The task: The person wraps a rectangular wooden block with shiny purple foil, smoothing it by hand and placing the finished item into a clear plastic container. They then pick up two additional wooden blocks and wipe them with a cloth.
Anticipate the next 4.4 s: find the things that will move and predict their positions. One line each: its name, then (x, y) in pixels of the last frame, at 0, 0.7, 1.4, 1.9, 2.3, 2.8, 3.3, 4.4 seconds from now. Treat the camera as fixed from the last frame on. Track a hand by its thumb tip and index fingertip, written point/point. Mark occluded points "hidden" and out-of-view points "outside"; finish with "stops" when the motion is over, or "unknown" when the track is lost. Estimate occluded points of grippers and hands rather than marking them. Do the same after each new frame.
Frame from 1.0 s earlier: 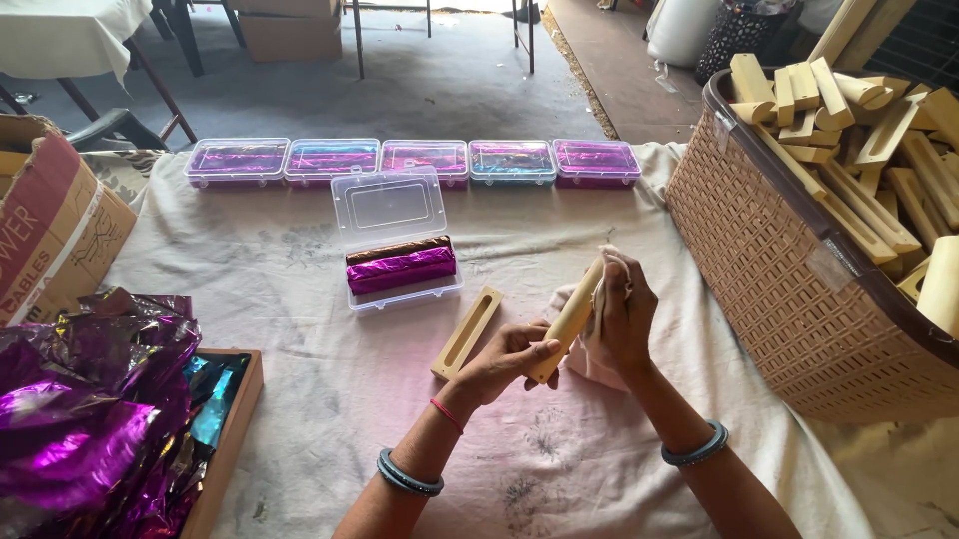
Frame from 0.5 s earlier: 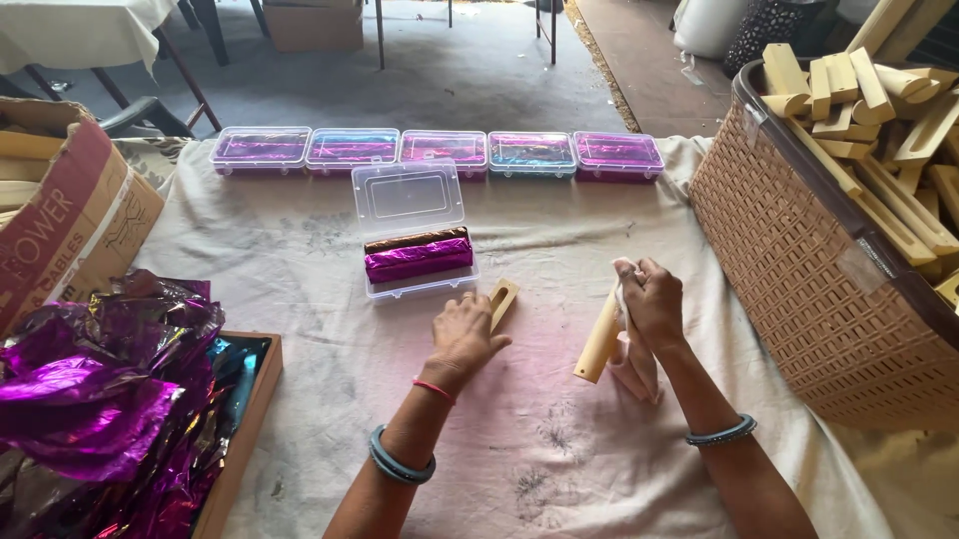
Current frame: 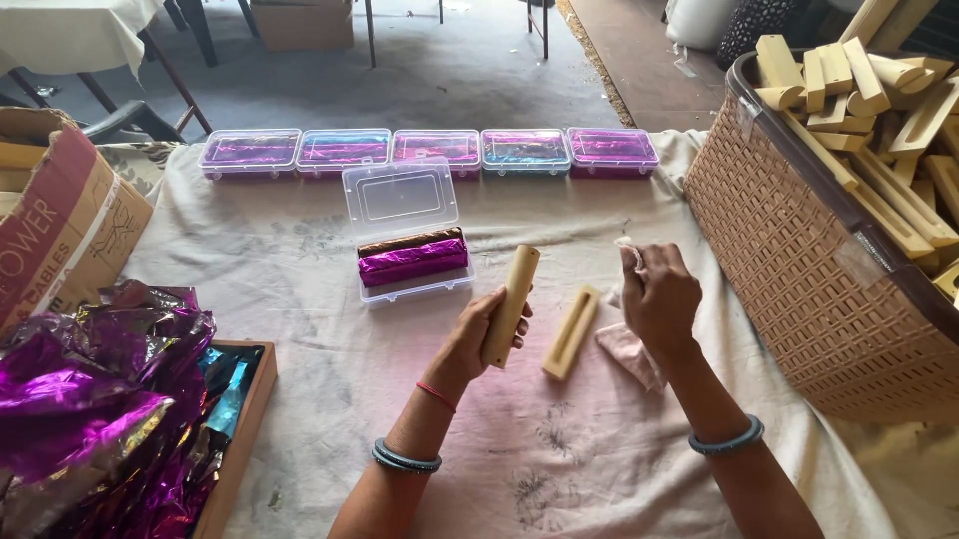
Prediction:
slotted wooden block: (569, 332) (569, 332) (569, 332) (569, 332) (569, 332) (569, 332) (569, 332) (512, 321)
slotted wooden block: (509, 305) (552, 290) (566, 308) (519, 289) (530, 323) (545, 320) (509, 310) (522, 320)
pale pink wiping cloth: (629, 344) (605, 367) (587, 332) (595, 374) (580, 337) (569, 347) (570, 378) (691, 340)
left hand: (501, 286)/(528, 289) (495, 290)/(558, 295) (556, 308)/(545, 294) (523, 283)/(517, 264) (526, 302)/(540, 292) (553, 316)/(557, 291) (501, 286)/(520, 299) (515, 295)/(541, 296)
right hand: (628, 250)/(635, 251) (536, 321)/(525, 302) (580, 277)/(580, 263) (537, 331)/(525, 321) (573, 284)/(581, 285) (563, 300)/(564, 294) (519, 363)/(516, 356) (546, 308)/(545, 278)

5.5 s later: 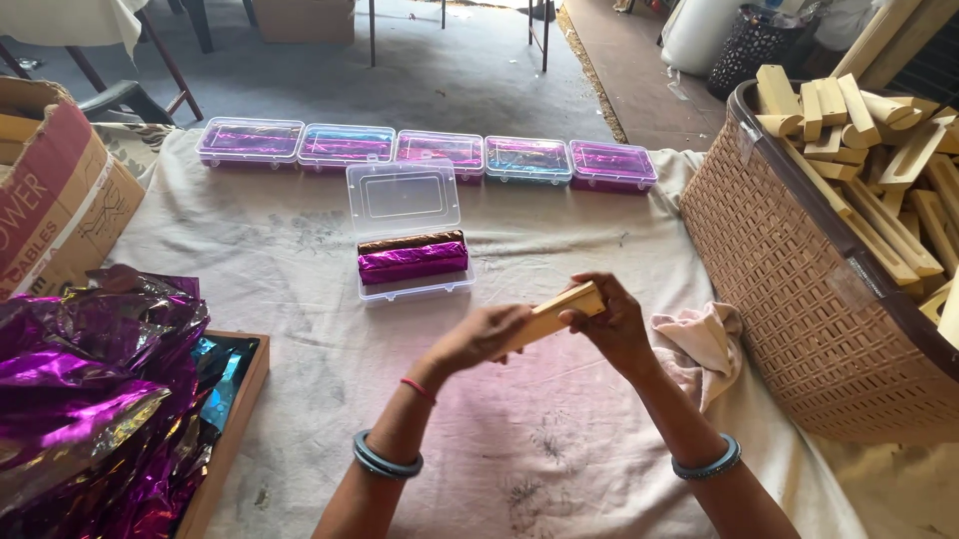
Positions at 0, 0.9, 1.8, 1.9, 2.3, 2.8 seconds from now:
slotted wooden block: (551, 314) (505, 326) (514, 323) (515, 322) (518, 322) (510, 323)
slotted wooden block: (551, 323) (511, 335) (524, 332) stops
left hand: (526, 314)/(534, 309) (485, 290)/(474, 314) (498, 338)/(495, 312) (496, 337)/(494, 310) (500, 338)/(502, 309) (498, 335)/(498, 300)
right hand: (561, 318)/(567, 283) (537, 348)/(529, 311) (554, 345)/(545, 312) (555, 345)/(546, 315) (548, 347)/(540, 309) (548, 345)/(538, 309)

